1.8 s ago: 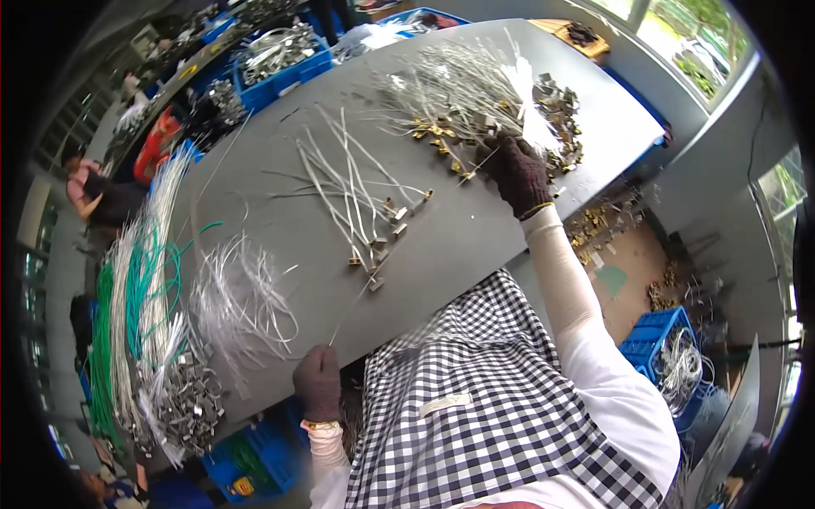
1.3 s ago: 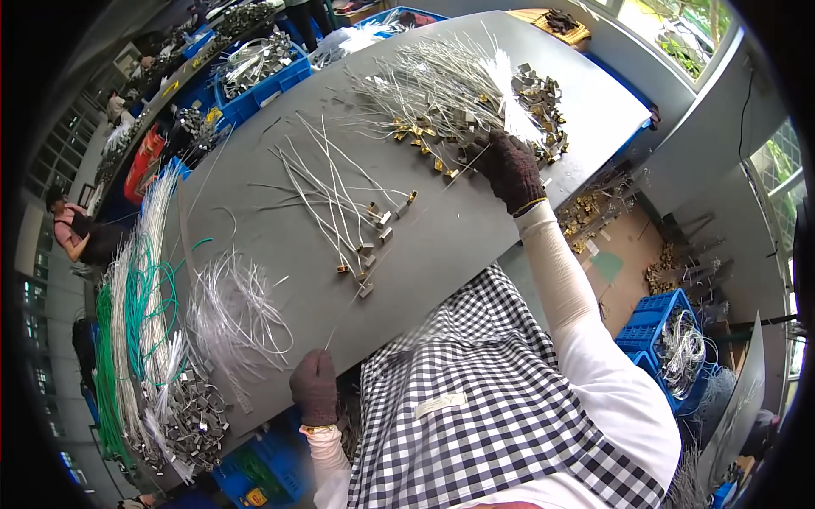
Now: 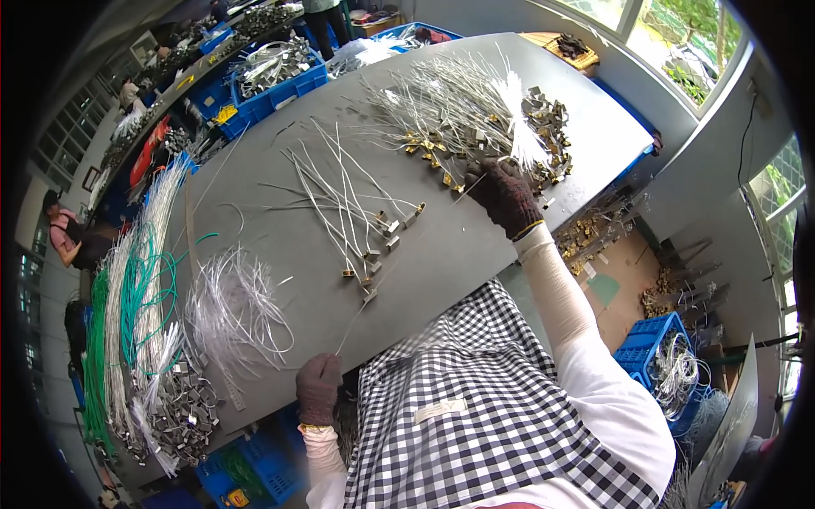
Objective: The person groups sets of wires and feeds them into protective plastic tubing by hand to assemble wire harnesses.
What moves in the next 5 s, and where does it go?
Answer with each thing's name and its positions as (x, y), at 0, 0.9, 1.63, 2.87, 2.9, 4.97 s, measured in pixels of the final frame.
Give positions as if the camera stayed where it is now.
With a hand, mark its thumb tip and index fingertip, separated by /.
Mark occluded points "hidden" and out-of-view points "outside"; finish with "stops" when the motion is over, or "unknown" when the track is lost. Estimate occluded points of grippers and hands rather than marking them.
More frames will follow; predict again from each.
thin wire with metal connector: (362, 308) (370, 325) (395, 195) hidden hidden hidden
clear plastic tube: (427, 227) (423, 226) (401, 149) hidden hidden hidden
left hand: (334, 358)/(336, 359) (358, 349)/(365, 348) (381, 331)/(389, 327) (266, 316)/(261, 321) (263, 323)/(262, 331) (393, 352)/(394, 345)
right hand: (489, 163)/(481, 163) (475, 126)/(461, 132) (377, 272)/(366, 266) (428, 262)/(420, 260) (426, 265)/(418, 264) (468, 194)/(465, 174)

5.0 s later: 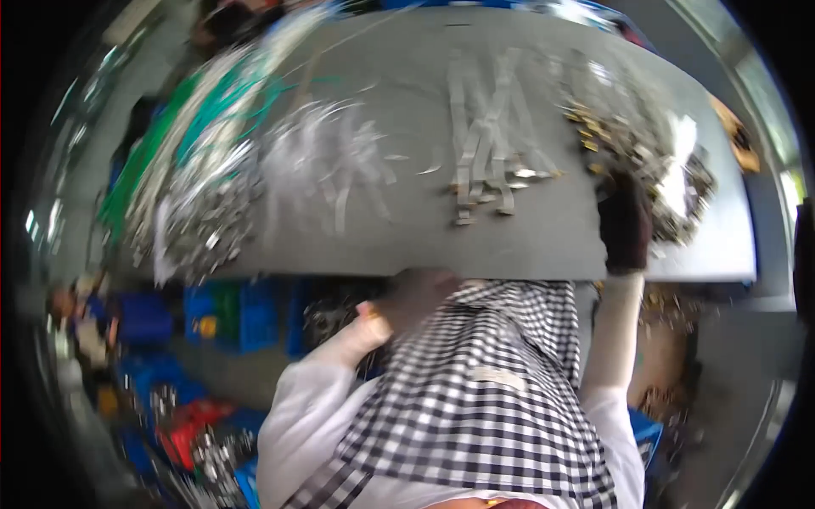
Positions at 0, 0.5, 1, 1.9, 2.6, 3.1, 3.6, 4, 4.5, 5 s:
thin wire with metal connector: hidden (512, 232) (501, 232) (503, 248) (577, 144) (507, 184) (488, 184) (505, 215) (466, 243) (463, 238)
clear plastic tube: hidden (620, 196) (614, 201) (607, 212) (600, 123) (545, 126) (528, 85) (535, 141) (543, 177) (575, 186)
left hand: (449, 290)/(452, 283) (417, 272)/(416, 273) (410, 271)/(412, 272) (426, 282)/(421, 280) (442, 270)/(448, 265) (436, 269)/(441, 263) (433, 276)/(442, 269) (455, 271)/(460, 265) (447, 266)/(458, 256) (450, 263)/(452, 254)
right hand: (602, 191)/(609, 172) (685, 185)/(679, 180) (658, 194)/(658, 183) (660, 197)/(656, 189) (582, 120)/(583, 123) (510, 182)/(495, 173) (506, 192)/(492, 184) (497, 187)/(494, 173) (481, 227)/(470, 216) (497, 208)/(484, 202)

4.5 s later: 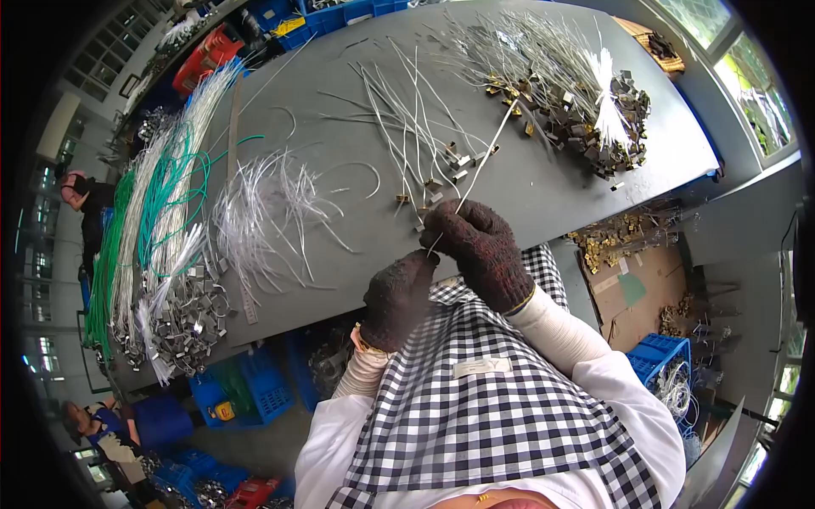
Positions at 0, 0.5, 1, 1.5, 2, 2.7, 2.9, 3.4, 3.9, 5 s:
thin wire with metal connector: (436, 242) (432, 239) (441, 243) (441, 243) (442, 240) (450, 243) (456, 241) (445, 248) (444, 240) (433, 243)
clear plastic tube: (486, 155) (520, 153) (510, 151) (499, 148) (504, 132) (509, 131) (513, 119) (504, 129) (525, 138) (507, 150)
right hand: (444, 222)/(431, 215) (453, 200)/(440, 198) (468, 199)/(457, 208) (456, 203)/(447, 199) (497, 149)/(481, 152) (499, 149)/(485, 151) (502, 132)/(488, 133) (470, 201)/(452, 207) (478, 194)/(465, 197) (441, 226)/(428, 227)

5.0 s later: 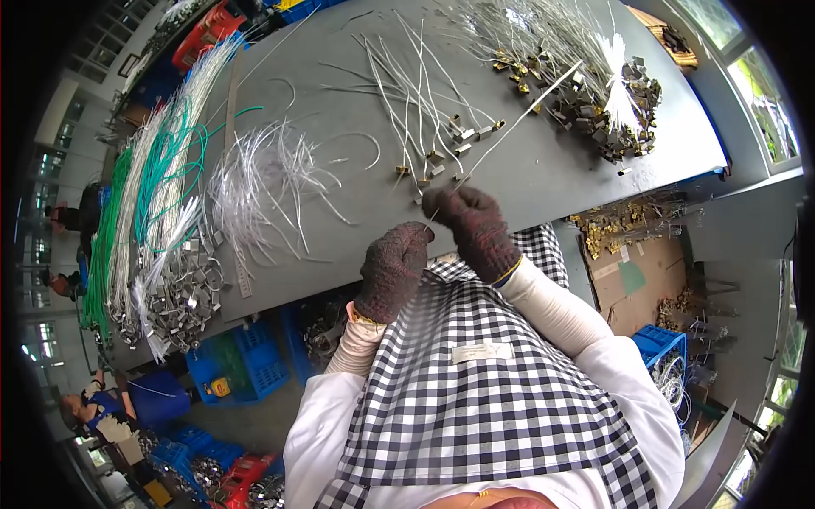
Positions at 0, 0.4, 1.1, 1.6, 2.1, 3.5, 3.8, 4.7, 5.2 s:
thin wire with metal connector: (432, 219) (432, 212) (448, 195) (381, 131) (372, 180) (391, 117) hidden hidden hidden
clear plastic tube: (512, 126) (520, 98) (534, 105) (392, 101) (390, 130) (383, 102) hidden hidden hidden
clear plastic tube: hidden hidden hidden hidden hidden hidden hidden (469, 177) (618, 144)
left hand: (419, 241)/(424, 234) (415, 233)/(427, 241) (407, 245)/(413, 247) (381, 127)/(400, 126) (355, 244)/(363, 242) (409, 137)/(401, 130) (337, 205)/(325, 202) (437, 130)/(435, 135) (368, 89)/(380, 87)
right hand: (440, 201)/(427, 201) (451, 180)/(442, 172) (601, 62)/(587, 51) (416, 66)/(397, 60) (431, 58)/(412, 40) (528, 169)/(523, 157) (518, 191)/(514, 180) (481, 213)/(471, 226) (604, 208)/(600, 215)

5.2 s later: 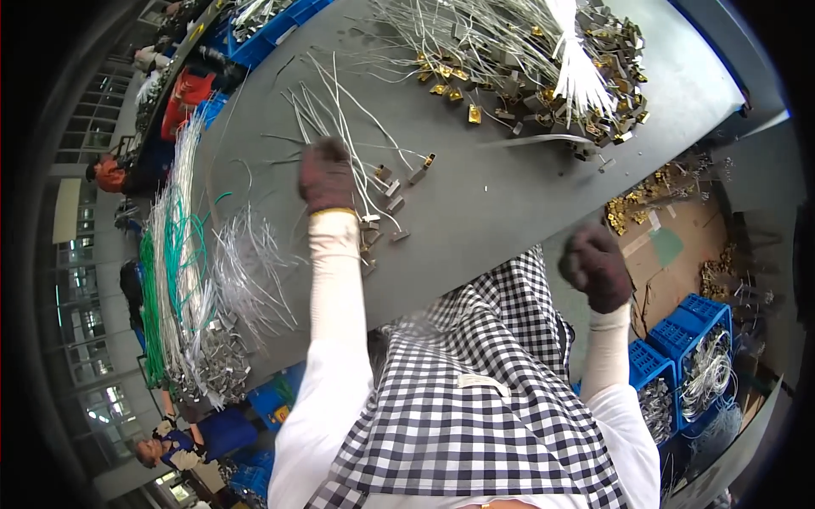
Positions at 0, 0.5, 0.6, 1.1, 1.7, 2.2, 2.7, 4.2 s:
clear plastic tube: (579, 143) (639, 150) (634, 140) (567, 160) (440, 155) (425, 173) (432, 165) (404, 216)
thin wire with metal connector: hidden hidden (491, 100) (457, 182) (382, 288) (338, 298) (348, 286) (380, 269)
left hand: (293, 164)/(304, 158) (480, 157)/(475, 140) (514, 147)/(505, 124) (451, 258)/(453, 252) (366, 334)/(364, 316) (326, 331)/(327, 330) (328, 323)/(329, 322) (352, 312)/(360, 304)
right hand: (568, 242)/(565, 250) (604, 241)/(601, 242) (592, 246)/(590, 245) (510, 244)/(504, 245) (403, 205)/(404, 210) (456, 88)/(454, 77) (489, 85)/(478, 83) (413, 112)/(408, 93)

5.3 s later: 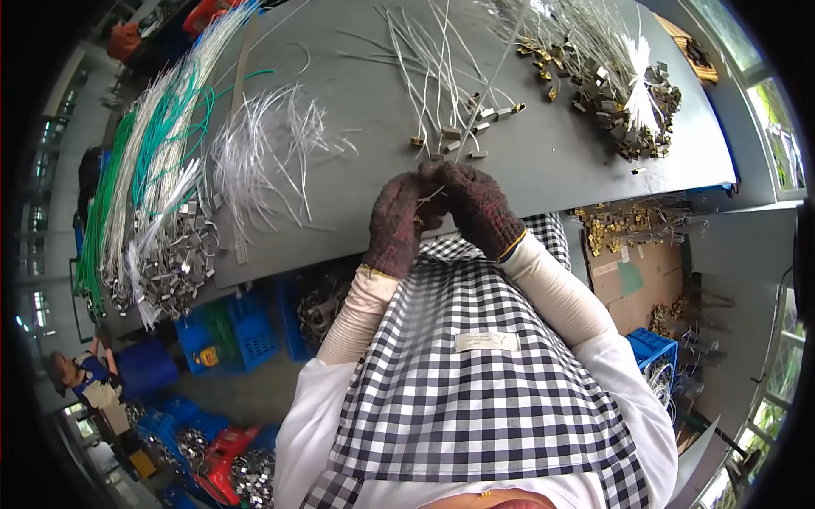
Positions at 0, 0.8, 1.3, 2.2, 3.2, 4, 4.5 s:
clear plastic tube: (481, 102) (472, 83) (446, 66) hidden hidden hidden hidden
thin wire with metal connector: (466, 132) (465, 108) (449, 84) hidden hidden hidden hidden
clear plastic tube: hidden hidden (345, 138) (431, 178) (635, 160) (546, 111) (542, 105)
thin wire with metal connector: hidden hidden hidden hidden (536, 73) (492, 212) (475, 230)
left hand: (421, 194)/(426, 178) (400, 159)/(417, 157) (358, 156)/(346, 156) (414, 184)/(424, 175) (546, 98)/(537, 90) (461, 267)/(468, 245) (383, 316)/(447, 292)
right hand: (437, 195)/(425, 184) (449, 149)/(440, 144) (471, 151)/(465, 145) (446, 196)/(437, 194) (621, 208)/(613, 202) (513, 181)/(505, 169) (500, 178)/(493, 164)

